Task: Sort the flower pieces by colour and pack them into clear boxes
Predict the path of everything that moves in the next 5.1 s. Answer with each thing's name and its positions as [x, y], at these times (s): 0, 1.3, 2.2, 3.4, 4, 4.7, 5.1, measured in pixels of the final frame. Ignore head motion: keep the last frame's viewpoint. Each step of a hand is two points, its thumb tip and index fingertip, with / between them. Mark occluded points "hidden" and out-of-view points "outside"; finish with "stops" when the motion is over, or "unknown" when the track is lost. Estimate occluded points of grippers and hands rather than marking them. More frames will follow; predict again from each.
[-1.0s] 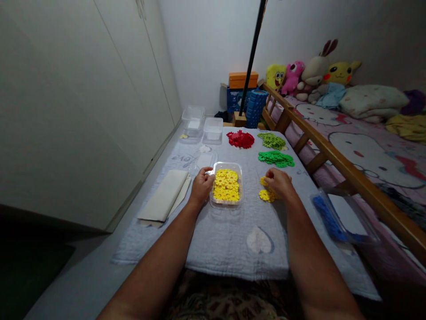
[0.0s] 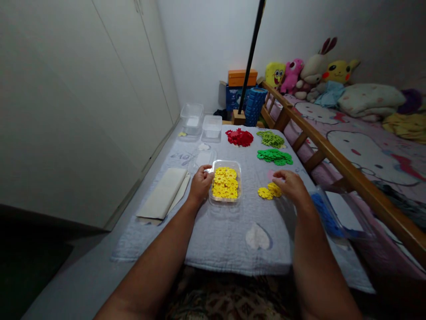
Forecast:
small bunch of yellow flower pieces: [264, 193] [234, 187] hidden hidden hidden hidden hidden
yellow flower piece: hidden hidden hidden [262, 190] [260, 187] [234, 175] hidden

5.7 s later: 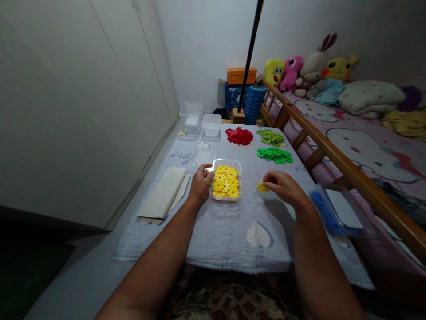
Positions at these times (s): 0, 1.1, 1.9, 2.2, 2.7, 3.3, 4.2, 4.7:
yellow flower piece: hidden [269, 183] [234, 169] hidden hidden hidden hidden hidden
yellow flower piece: hidden hidden [275, 184] [275, 184] [255, 178] [230, 169] hidden hidden
left hand: [215, 172]/[213, 168] [215, 173]/[213, 168] [214, 172]/[213, 168] [214, 172]/[213, 168] [214, 172]/[213, 168] [213, 170]/[213, 168] [205, 175]/[207, 170] [208, 171]/[209, 173]
right hand: [263, 185]/[264, 186] [271, 186]/[272, 184] [236, 169]/[234, 168] [246, 164]/[243, 163] unknown

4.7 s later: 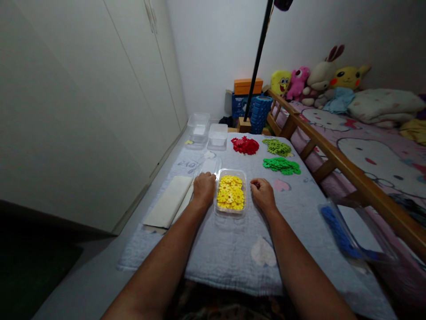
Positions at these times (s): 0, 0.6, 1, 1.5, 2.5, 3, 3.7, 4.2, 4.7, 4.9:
left hand: [213, 180]/[214, 182] [207, 164]/[207, 165] [212, 175]/[208, 178] [216, 189]/[216, 198] [217, 198]/[213, 209] [222, 198]/[214, 208] [222, 199]/[214, 209] [222, 200]/[214, 209] [219, 188]/[213, 194] [221, 184]/[215, 191]
right hand: [253, 185]/[250, 185] [255, 182]/[253, 181] [254, 178]/[254, 172] [246, 183]/[249, 173] unknown

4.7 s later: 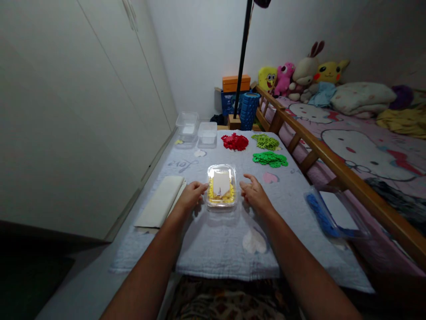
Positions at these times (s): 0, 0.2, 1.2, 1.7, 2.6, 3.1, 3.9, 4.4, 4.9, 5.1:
clear hinged box of yellow flower pieces: [221, 187] [221, 187] [212, 182] [212, 182] [212, 182] [212, 182] [223, 178] [274, 157] [278, 163] [277, 162]
pile of bright green flower pieces: [270, 159] [270, 159] [260, 161] [245, 172] [241, 179] stops
left hand: [210, 185]/[204, 191] [212, 181]/[206, 188] [203, 177]/[199, 185] [203, 177]/[200, 183] [202, 176]/[203, 180] [203, 178]/[201, 183] [210, 177]/[210, 181] [211, 178]/[209, 179] stops
right hand: [240, 181]/[242, 176] [253, 170]/[256, 165] [257, 160]/[262, 158] [243, 164]/[244, 162] [245, 167]/[243, 162] [233, 172]/[232, 169] [238, 176]/[240, 170] [284, 156]/[290, 156] [287, 158]/[287, 154] [275, 157]/[278, 152]

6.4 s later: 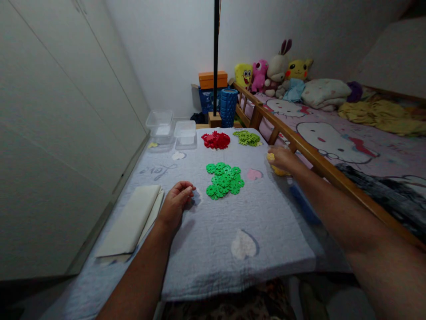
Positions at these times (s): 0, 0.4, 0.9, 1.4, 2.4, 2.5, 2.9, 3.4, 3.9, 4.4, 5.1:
empty clear hinged box: [185, 135] [185, 135] [185, 135] [185, 135] [185, 135] [185, 135] [185, 134] [186, 138] [187, 165] [189, 169] [191, 174]
left hand: [194, 188]/[191, 188] [194, 189]/[192, 188] [195, 189]/[192, 189] [195, 190]/[193, 189] [198, 152]/[194, 148] [197, 148]/[192, 142] [193, 139]/[187, 135] [193, 140]/[188, 137] [198, 169]/[192, 162] [191, 184]/[187, 174] [192, 179]/[183, 171]

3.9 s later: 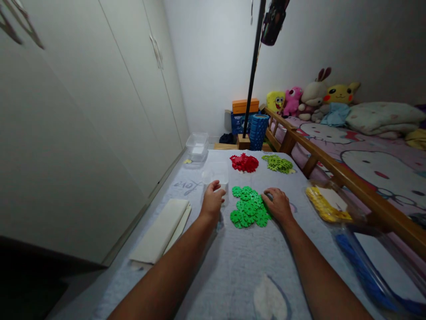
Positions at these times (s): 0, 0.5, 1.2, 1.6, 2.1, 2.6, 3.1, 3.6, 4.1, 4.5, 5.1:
empty clear hinged box: [216, 185] [218, 191] [217, 195] [216, 193] [214, 197] stops
left hand: [226, 190]/[220, 182] [219, 206]/[216, 195] [218, 199]/[211, 190] [205, 195]/[200, 185] [203, 196]/[201, 186] [204, 196]/[203, 188] [209, 197]/[204, 188] [228, 210]/[212, 192] [228, 209]/[212, 191] [229, 208]/[210, 191] [226, 205]/[206, 188]
right hand: [264, 195]/[263, 194] [241, 191]/[240, 187] [232, 194]/[231, 189] [231, 196]/[230, 188] [228, 197]/[228, 189] [228, 196]/[229, 193] [229, 197]/[229, 196] stops

